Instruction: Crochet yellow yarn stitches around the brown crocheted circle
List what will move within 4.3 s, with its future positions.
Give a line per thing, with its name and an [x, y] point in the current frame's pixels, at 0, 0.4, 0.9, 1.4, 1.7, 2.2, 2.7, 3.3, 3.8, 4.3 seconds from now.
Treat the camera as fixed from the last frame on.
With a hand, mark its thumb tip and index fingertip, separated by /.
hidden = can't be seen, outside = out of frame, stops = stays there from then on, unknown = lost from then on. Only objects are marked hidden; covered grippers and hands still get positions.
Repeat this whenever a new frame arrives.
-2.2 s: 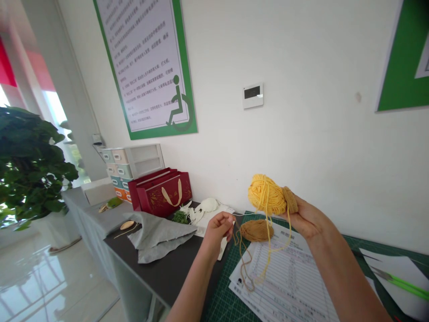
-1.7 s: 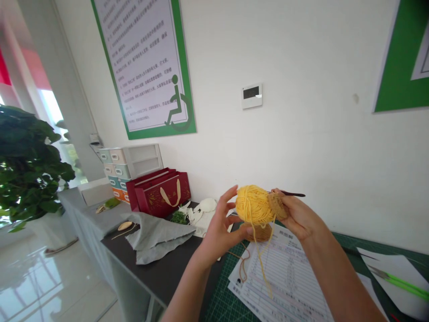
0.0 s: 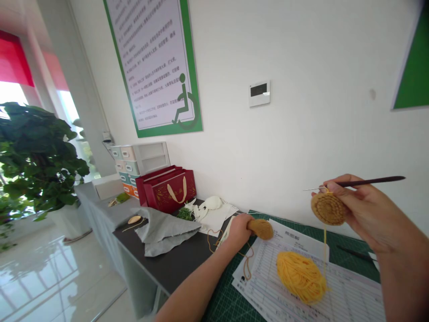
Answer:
yellow yarn ball: [301, 276] [301, 276] [301, 276] [301, 276] [301, 276] [301, 276] [301, 276] [301, 276] [316, 279] [228, 211]
brown yarn ball: [260, 229] [208, 205] [208, 218] stops
brown crocheted circle: [328, 208] [332, 209] [327, 209] [322, 211] [320, 211] [327, 211] [334, 211] [333, 210] [353, 202] outside
dark-handled crochet hook: [359, 182] [363, 183] [346, 184] [338, 186] [339, 186] [351, 185] [366, 184] [366, 184] [393, 180] outside
grey cloth: [165, 231] [165, 231] [157, 226] [149, 223] [144, 222] stops
left hand: [255, 218]/[252, 212] [209, 206]/[206, 201] [176, 231]/[173, 225] unknown
right hand: [325, 184]/[329, 186] [327, 185]/[331, 187] [322, 186]/[326, 188] [316, 189]/[321, 189] [316, 188]/[321, 188] [323, 187]/[329, 187] [327, 184]/[333, 187] [326, 183]/[334, 187] [359, 173]/[364, 181] outside

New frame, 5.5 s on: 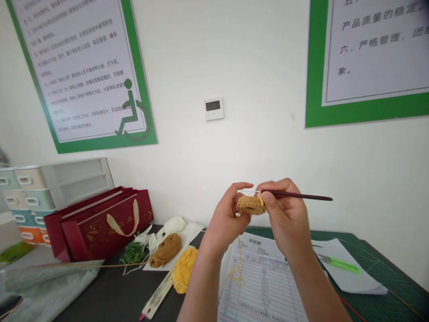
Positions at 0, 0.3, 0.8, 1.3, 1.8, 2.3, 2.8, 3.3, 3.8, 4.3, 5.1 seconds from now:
brown crocheted circle: [251, 206] [248, 216] [239, 218] [243, 225] [234, 226] [235, 229] [235, 229] [230, 228] [229, 228] [232, 233] [229, 234]
dark-handled crochet hook: [290, 194] [280, 196] [271, 202] [275, 207] [261, 204] [264, 201] [264, 204] [263, 201] [263, 198] [263, 196] [288, 201]
left hand: [255, 220]/[255, 188] [208, 199]/[201, 177] [218, 201]/[231, 196] [247, 212]/[224, 175] [238, 211]/[204, 169] [238, 216]/[208, 169] [236, 222]/[209, 171] [235, 221]/[207, 171] [234, 221]/[205, 173] [236, 222]/[210, 175] [237, 226]/[208, 175]
right hand: [263, 190]/[266, 191] [256, 192]/[258, 192] [249, 200]/[251, 200] [251, 201]/[252, 201] [244, 201]/[242, 204] [246, 202]/[244, 203] [248, 206]/[247, 205] [250, 202]/[246, 203] [254, 199]/[248, 201] [262, 196]/[253, 200] [267, 210]/[262, 206]

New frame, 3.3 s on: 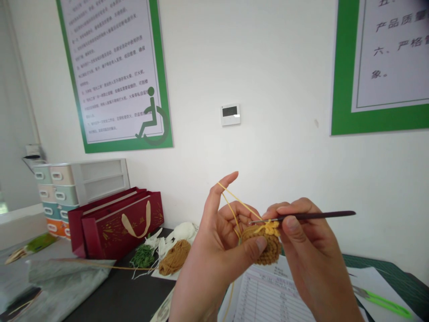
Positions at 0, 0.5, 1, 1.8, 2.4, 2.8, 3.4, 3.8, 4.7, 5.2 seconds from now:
dark-handled crochet hook: [304, 216] [303, 212] [301, 209] [345, 220] [340, 218] [331, 215] [350, 220] [359, 277] [332, 265] [322, 243]
left hand: [271, 238]/[232, 175] [269, 237]/[230, 178] [273, 239]/[234, 181] [272, 243]/[234, 180] [276, 245]/[231, 179] [277, 247]/[232, 177] [270, 240]/[226, 178] [272, 236]/[223, 176] [276, 227]/[218, 173] [195, 192]/[199, 242]
right hand: [286, 215]/[281, 216] [290, 212]/[283, 213] [299, 209]/[288, 213] [312, 227]/[307, 223] [311, 223]/[304, 221] [313, 221]/[305, 220] [310, 227]/[305, 224] [299, 254]/[306, 244] [278, 236]/[284, 233] [271, 233]/[274, 233]

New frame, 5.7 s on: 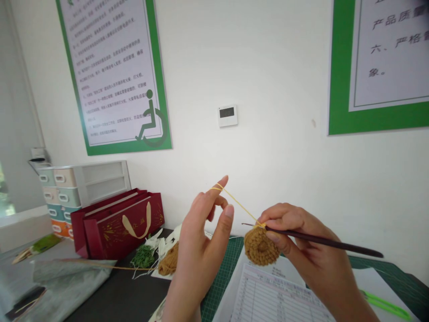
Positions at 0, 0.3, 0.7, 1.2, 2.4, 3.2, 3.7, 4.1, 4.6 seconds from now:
brown crocheted circle: [261, 246] [261, 241] [265, 237] [258, 238] [255, 246] [251, 250] [252, 247] [252, 260] [252, 273]
dark-handled crochet hook: [313, 239] [313, 247] [319, 254] [312, 262] [310, 283] [287, 218] [288, 224] [286, 214] [292, 217]
left hand: [231, 209]/[229, 178] [262, 218]/[229, 176] [260, 215]/[230, 174] [257, 219]/[231, 185] [256, 222]/[218, 181] [257, 223]/[231, 181] [264, 227]/[228, 179] [265, 247]/[223, 175] [270, 266]/[237, 179]
right hand: [269, 232]/[269, 233] [266, 231]/[265, 233] [269, 232]/[268, 236] [264, 236]/[262, 235] [278, 253]/[276, 256] [276, 211]/[274, 225] [277, 223]/[277, 226] [283, 212]/[276, 222] [290, 210]/[282, 224]

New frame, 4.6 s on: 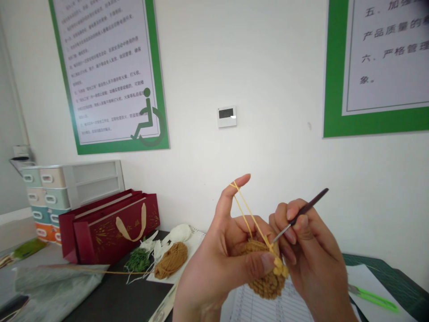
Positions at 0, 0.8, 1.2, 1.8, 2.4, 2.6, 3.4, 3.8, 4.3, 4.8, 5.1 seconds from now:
brown crocheted circle: [263, 271] [263, 246] [264, 248] [261, 245] [264, 248] [265, 246] [261, 253] [264, 256] [274, 267] [266, 258] [264, 257]
dark-handled crochet hook: [299, 215] [308, 216] [304, 215] [308, 215] [327, 223] [318, 216] [343, 221] [342, 270] [322, 295] [314, 272] [313, 281]
left hand: [284, 263]/[243, 179] [276, 232]/[230, 176] [275, 232]/[232, 178] [267, 229]/[232, 178] [265, 229]/[231, 178] [261, 228]/[231, 180] [260, 227]/[233, 183] [259, 230]/[236, 184] [269, 241]/[247, 186] [264, 237]/[238, 180] [265, 230]/[235, 181]
right hand: [297, 209]/[290, 222] [291, 218]/[284, 217] [299, 213]/[288, 215] [302, 213]/[292, 215] [305, 226]/[300, 223] [306, 221]/[297, 219] [305, 229]/[302, 226] [300, 251]/[297, 254] [299, 264]/[285, 275] [272, 250]/[280, 253] [272, 241]/[273, 255]

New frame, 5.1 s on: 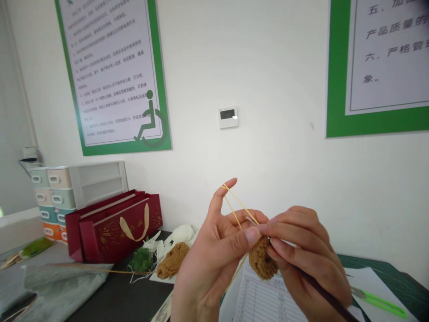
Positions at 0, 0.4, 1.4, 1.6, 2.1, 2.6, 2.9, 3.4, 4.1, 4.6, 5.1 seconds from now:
brown crocheted circle: [263, 257] [264, 255] [262, 249] [261, 251] [260, 238] [266, 240] [270, 239] [262, 240] [266, 254] [262, 251] [262, 251]
dark-handled crochet hook: [312, 282] [302, 283] [342, 234] [311, 214] [308, 234] [317, 240] [320, 241] [300, 225] [304, 213] [293, 215] [284, 214]
left hand: [263, 230]/[236, 181] [272, 242]/[244, 188] [262, 234]/[233, 178] [262, 239]/[239, 181] [262, 225]/[235, 182] [272, 221]/[238, 181] [280, 220]/[239, 181] [277, 227]/[231, 172] [276, 249]/[236, 173] [280, 251]/[247, 179] [271, 233]/[246, 181]
right hand: [271, 241]/[272, 255] [274, 242]/[271, 255] [302, 231]/[299, 232] [300, 216]/[289, 224] [272, 227]/[274, 227] [276, 225]/[282, 226] [280, 223]/[283, 225] [284, 220]/[280, 225] [301, 211]/[291, 223] [292, 209]/[285, 230] [277, 206]/[280, 240]

